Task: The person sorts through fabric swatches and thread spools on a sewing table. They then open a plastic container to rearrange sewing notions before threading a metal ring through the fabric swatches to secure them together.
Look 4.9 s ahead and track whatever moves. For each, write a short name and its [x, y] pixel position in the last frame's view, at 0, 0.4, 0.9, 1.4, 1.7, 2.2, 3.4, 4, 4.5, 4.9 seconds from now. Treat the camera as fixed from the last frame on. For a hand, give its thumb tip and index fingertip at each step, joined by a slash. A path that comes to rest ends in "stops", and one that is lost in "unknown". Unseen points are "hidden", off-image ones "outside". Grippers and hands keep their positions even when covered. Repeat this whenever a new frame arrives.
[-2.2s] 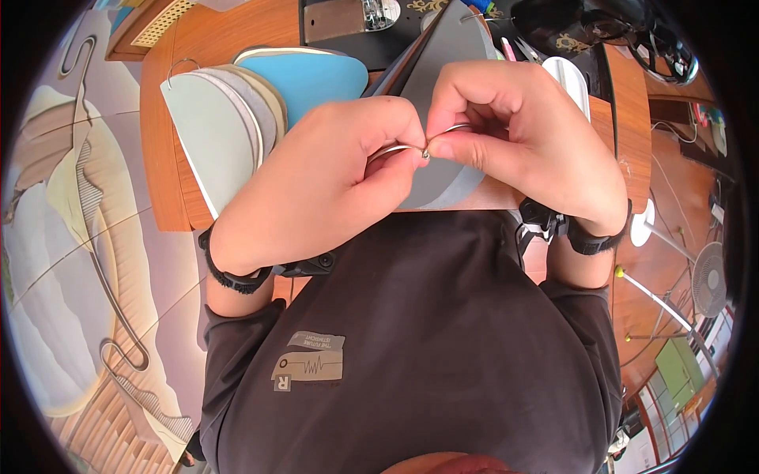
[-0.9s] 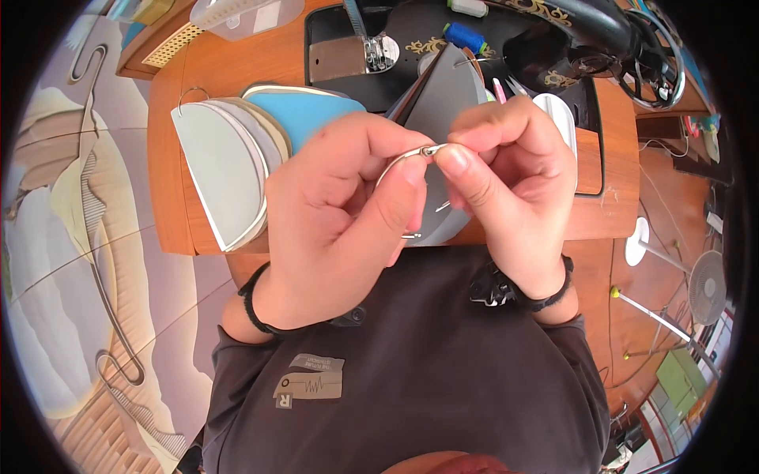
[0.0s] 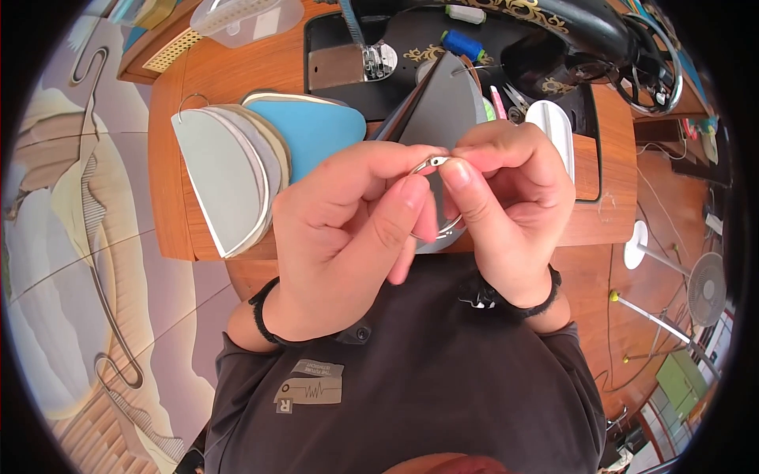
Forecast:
hinged metal binder ring: [435, 162] [428, 168] [426, 181] [420, 200] [426, 187] [441, 189] [436, 202] [444, 198] [441, 186] [441, 186]
left hand: [408, 184]/[438, 158] [411, 182]/[424, 166] [403, 196]/[415, 181] [394, 206]/[406, 210] [401, 193]/[414, 194] [412, 196]/[430, 189] [404, 202]/[420, 184] [417, 194]/[421, 171] [408, 179]/[427, 150] [403, 181]/[428, 147]
right hand: [446, 170]/[462, 162] [428, 177]/[447, 171] [433, 189]/[439, 168] [431, 199]/[439, 183] [438, 186]/[440, 170] [458, 191]/[461, 172] [479, 207]/[476, 183] [463, 206]/[468, 188] [452, 197]/[465, 170] [452, 197]/[465, 170]

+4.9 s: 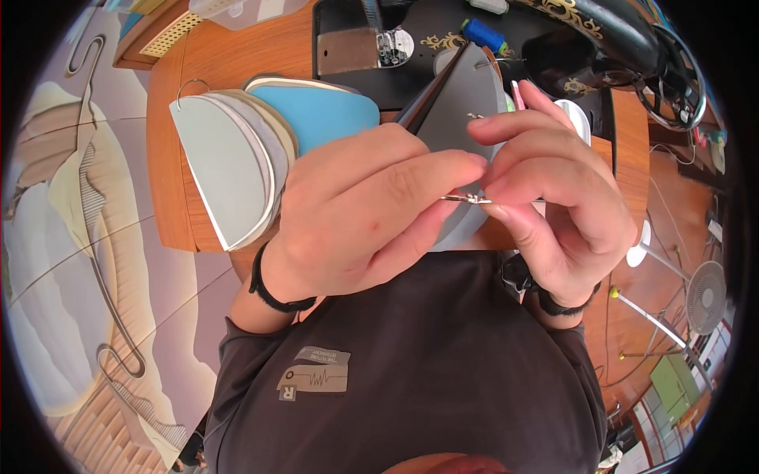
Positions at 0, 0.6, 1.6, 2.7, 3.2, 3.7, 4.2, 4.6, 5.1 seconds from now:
hinged metal binder ring: [471, 199] [478, 192] [483, 201] [446, 162] [448, 185] [429, 177] [449, 152] [485, 147] [488, 154]
left hand: [429, 189]/[460, 155] [450, 208]/[469, 169] [454, 210]/[486, 185] [435, 164]/[436, 167] [427, 192]/[433, 192] [410, 160]/[415, 165] [426, 115]/[437, 120] [458, 112]/[469, 122] [470, 120]/[476, 125]
right hand: [482, 212]/[498, 184] [494, 204]/[509, 184] [491, 207]/[513, 190] [452, 179]/[466, 169] [452, 195]/[465, 185] [454, 193]/[456, 190] [465, 168]/[464, 175] [508, 151]/[501, 177] [501, 160]/[493, 184]

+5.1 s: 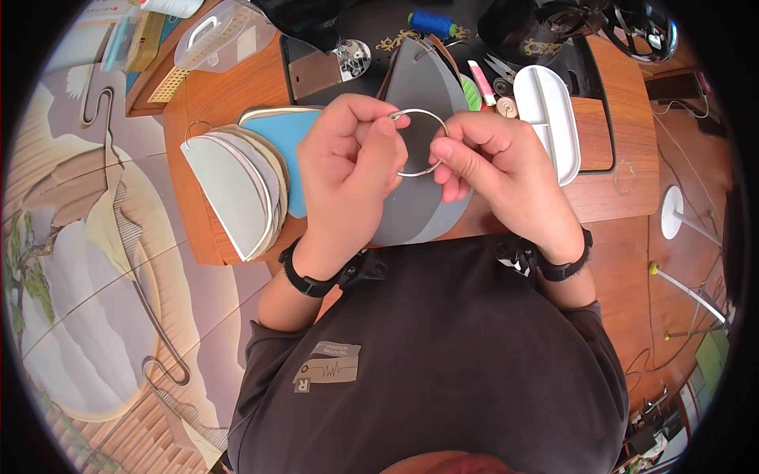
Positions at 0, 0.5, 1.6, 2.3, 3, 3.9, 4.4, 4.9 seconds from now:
hinged metal binder ring: [419, 142] [413, 147] [402, 155] hidden hidden hidden hidden hidden
gray and brown fabric swatch stack: [420, 148] [420, 148] [420, 148] [420, 148] [420, 148] [420, 148] [403, 161] [396, 173]
hinged metal binder ring: [428, 51] [428, 51] [428, 51] [428, 51] [428, 51] [428, 51] [428, 51] [439, 67]
left hand: [386, 117]/[399, 119] [378, 123]/[392, 127] [381, 122]/[395, 125] [373, 170]/[391, 146] [335, 192]/[347, 171] [374, 122]/[351, 80] [403, 115]/[379, 69] [414, 119]/[403, 65]
right hand: [434, 145]/[438, 169] [429, 146]/[433, 164] [421, 164]/[419, 159] unknown

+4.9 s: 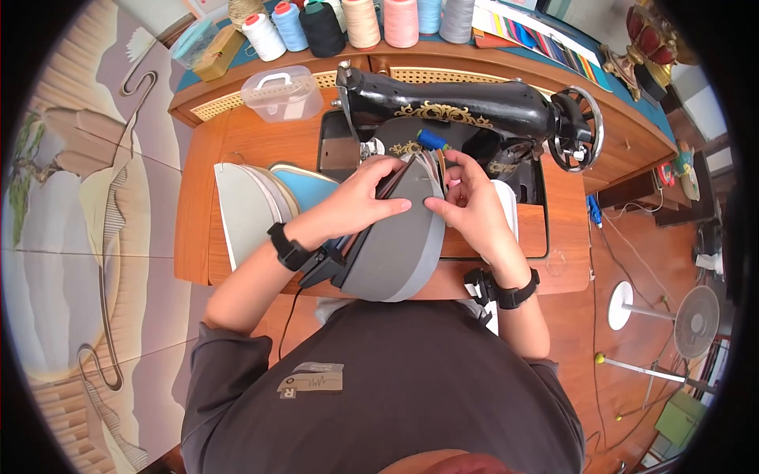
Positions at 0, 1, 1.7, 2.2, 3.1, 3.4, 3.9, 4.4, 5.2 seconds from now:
gray and brown fabric swatch stack: [391, 235] [388, 240] [379, 242] [375, 242] [368, 244] [368, 242] [370, 243] [376, 240] [372, 248]
hinged metal binder ring: [432, 173] [427, 197] [426, 226] [427, 232] [436, 241] [432, 238] stops
left hand: [409, 203]/[409, 167] [380, 266]/[402, 207] [399, 232]/[411, 182] [396, 234]/[413, 184] [391, 240]/[411, 183] [394, 241]/[415, 189] [397, 243]/[408, 185] [391, 258]/[402, 199] [385, 275]/[387, 220]
right hand: [429, 207]/[443, 158] [455, 223]/[443, 196] [422, 232]/[422, 206] [421, 241]/[430, 216] [419, 254]/[433, 229] [418, 250]/[434, 226] [418, 263]/[431, 234] [404, 276]/[426, 256] [403, 280]/[419, 261]

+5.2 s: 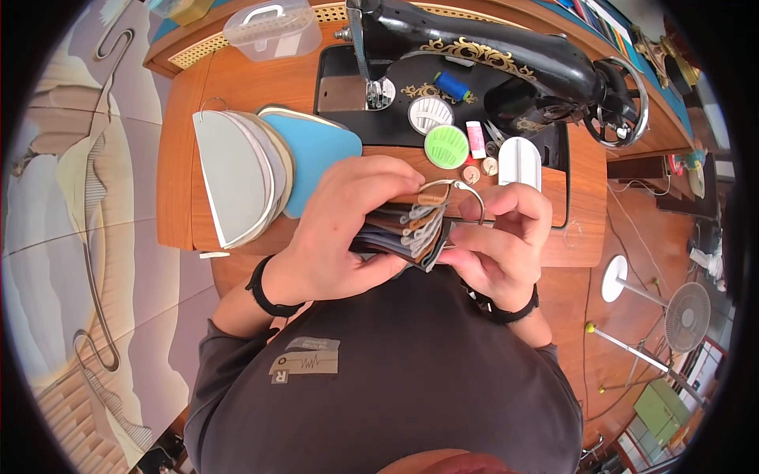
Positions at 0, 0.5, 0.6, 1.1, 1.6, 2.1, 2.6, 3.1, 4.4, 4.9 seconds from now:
gray and brown fabric swatch stack: [403, 228] [414, 202] [412, 195] [399, 181] [396, 182] [391, 183] [397, 180] [400, 176] [385, 133] [393, 124]
hinged metal binder ring: [458, 199] [458, 223] [452, 219] [431, 226] [427, 233] [411, 239] [412, 235] [420, 229] [423, 203] [422, 195]
left hand: [404, 248]/[417, 185] [396, 221]/[412, 197] [394, 211]/[408, 195] [387, 205]/[394, 184] [397, 203]/[409, 194] [394, 203]/[398, 200] [398, 195]/[401, 193] [398, 198]/[405, 195] [393, 185]/[408, 168] [400, 185]/[414, 154]
right hand: [427, 256]/[450, 236] [459, 254]/[494, 218] [463, 239]/[480, 214] [441, 253]/[450, 231] [435, 253]/[439, 237] [424, 261]/[421, 244] [424, 255]/[421, 242] [431, 250]/[431, 235] [680, 191]/[673, 178] [611, 26]/[610, 19]

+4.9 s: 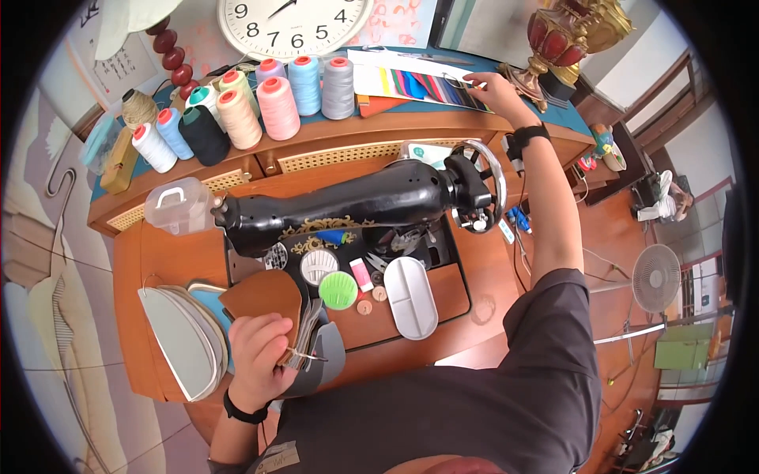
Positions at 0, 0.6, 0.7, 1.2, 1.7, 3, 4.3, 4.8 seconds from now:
hinged metal binder ring: hidden hidden hidden [442, 80] [439, 48] [343, 347] [331, 363] [335, 371]
gray and brown fabric swatch stack: [273, 310] [271, 302] [271, 301] [270, 306] [266, 318] [260, 340] [268, 333] [267, 337]
hinged metal binder ring: [307, 357] [306, 356] [306, 357] [311, 356] [314, 356] [320, 340] [326, 354] [321, 364]
left hand: [295, 347]/[286, 338] [300, 346]/[285, 333] [304, 347]/[285, 335] [301, 347]/[288, 338] [298, 353]/[291, 343] [301, 343]/[292, 333] [313, 346]/[298, 349] [308, 350]/[299, 355]
right hand: [470, 90]/[468, 82] [466, 89]/[466, 86] [460, 86]/[461, 82] [447, 85]/[447, 83] [452, 54]/[444, 49] [338, 353]/[339, 344] [320, 362]/[319, 356] [318, 369]/[324, 361]

